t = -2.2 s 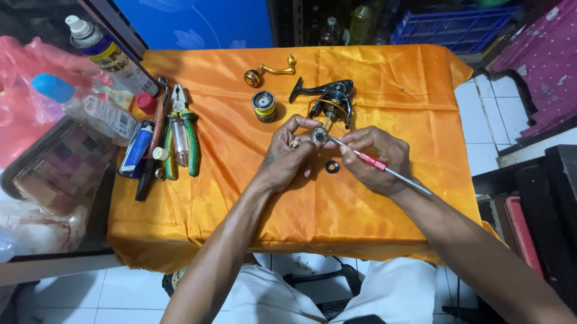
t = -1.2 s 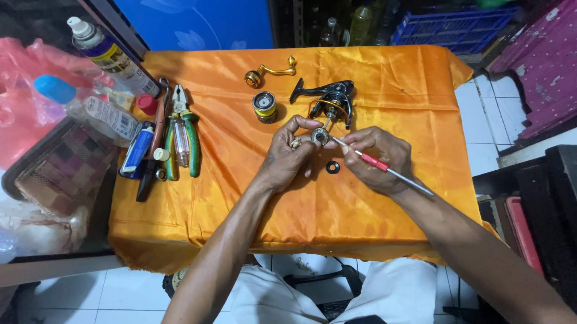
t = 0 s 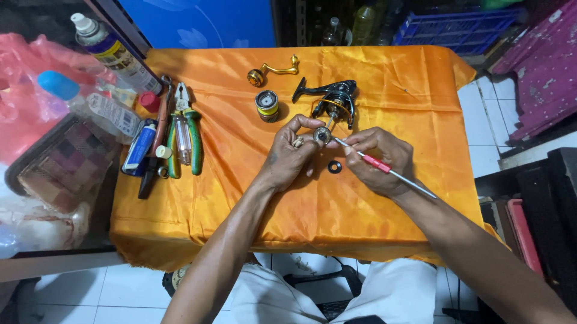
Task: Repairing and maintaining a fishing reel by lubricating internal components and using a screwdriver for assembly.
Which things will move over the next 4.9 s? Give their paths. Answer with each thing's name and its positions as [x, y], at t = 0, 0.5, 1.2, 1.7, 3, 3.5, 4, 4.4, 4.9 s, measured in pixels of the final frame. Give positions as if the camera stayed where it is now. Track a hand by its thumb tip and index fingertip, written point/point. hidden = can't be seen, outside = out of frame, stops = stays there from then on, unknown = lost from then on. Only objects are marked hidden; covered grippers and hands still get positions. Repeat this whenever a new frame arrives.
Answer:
red-handled screwdriver: [380, 166] [383, 159] [385, 156] [381, 159] [384, 158] [378, 164] [381, 159] [378, 162] [396, 142]
right hand: [344, 147]/[355, 151] [345, 145]/[357, 148] [346, 144]/[359, 145] [341, 148]/[353, 150] [345, 145]/[359, 148] [339, 152]/[351, 155] [342, 148]/[354, 150] [340, 150]/[352, 153] [364, 125]/[362, 118]

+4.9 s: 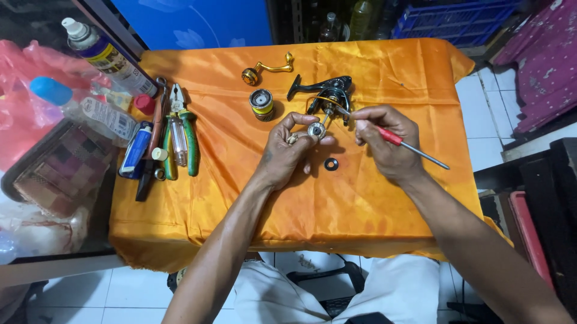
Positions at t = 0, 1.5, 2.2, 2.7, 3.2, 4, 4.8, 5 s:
red-handled screwdriver: [392, 138] [382, 111] [379, 120] [381, 122] [377, 128] [382, 121] [374, 133] [373, 133]
round silver reel bearing part: [316, 131] [325, 140] stops
right hand: [360, 122]/[357, 114] [343, 124]/[343, 127] [342, 128]/[342, 130] [343, 129]/[343, 130] [337, 136]/[337, 138] [342, 128]/[341, 130] [334, 139]/[335, 142] [339, 136]/[336, 142]

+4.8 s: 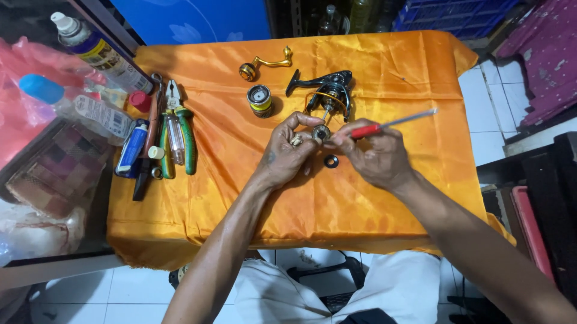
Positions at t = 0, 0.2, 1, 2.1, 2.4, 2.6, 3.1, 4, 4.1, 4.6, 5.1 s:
red-handled screwdriver: [374, 129] [373, 129] [381, 121] [376, 128] [374, 126] [374, 127] [375, 121] [373, 128] [382, 119] [385, 119] [376, 124]
right hand: [334, 136]/[334, 138] [339, 132]/[336, 138] [342, 127]/[341, 130] [340, 132]/[336, 136] [340, 131]/[334, 136] [334, 135]/[333, 139] [338, 131]/[336, 134] [341, 132]/[335, 135] [344, 126]/[342, 126] [345, 125]/[344, 129] [338, 129]/[336, 134]

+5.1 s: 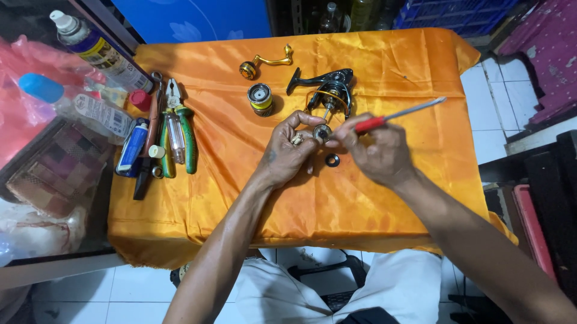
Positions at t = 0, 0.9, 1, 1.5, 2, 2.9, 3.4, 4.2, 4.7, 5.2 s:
red-handled screwdriver: [379, 121] [376, 128] [384, 117] [380, 124] [379, 129] [391, 116] [388, 118] [380, 120] stops
left hand: [317, 143]/[320, 126] [319, 143]/[321, 126] [324, 143]/[328, 125] [321, 142]/[323, 127] [322, 144]/[326, 126] [318, 139]/[331, 124] [323, 140]/[332, 128] [323, 143]/[332, 123] stops
right hand: [340, 127]/[338, 131] [338, 130]/[338, 133] [346, 121]/[343, 128] [342, 131]/[338, 135] [338, 132]/[338, 136] [351, 122]/[350, 125] [348, 120]/[345, 125] [343, 126]/[342, 128] stops

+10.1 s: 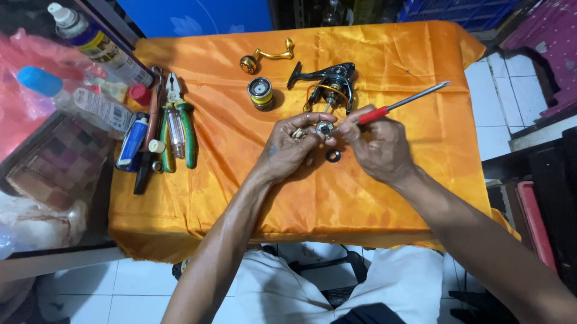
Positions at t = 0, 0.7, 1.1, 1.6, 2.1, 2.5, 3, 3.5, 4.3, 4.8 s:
red-handled screwdriver: [381, 112] [383, 112] [381, 114] [386, 110] [378, 117] [379, 117] [385, 132] [339, 153] [355, 147] [404, 112]
round silver reel bearing part: [325, 130] [325, 129] [324, 129] [324, 130] [324, 128] [324, 129] [322, 126] [326, 119] [359, 168] [364, 167]
small crumpled stained rag: [298, 133] [298, 132] [298, 133] [297, 133] [298, 132] [298, 132] [294, 132] [303, 139] [337, 122] [380, 86]
left hand: [324, 137]/[332, 116] [324, 136]/[333, 117] [323, 136]/[332, 118] [323, 137]/[332, 118] [322, 136]/[331, 116] [323, 136]/[332, 117] [321, 133]/[328, 112] [298, 115]/[329, 102] [292, 139]/[314, 88] [364, 174]/[370, 160]
right hand: [343, 121]/[342, 124] [345, 120]/[344, 124] [344, 120]/[344, 125] [347, 118]/[348, 120] [339, 127]/[340, 131] [342, 123]/[342, 129] [345, 125]/[347, 130] [335, 151]/[323, 135] [340, 122]/[341, 115] [389, 83]/[394, 74]

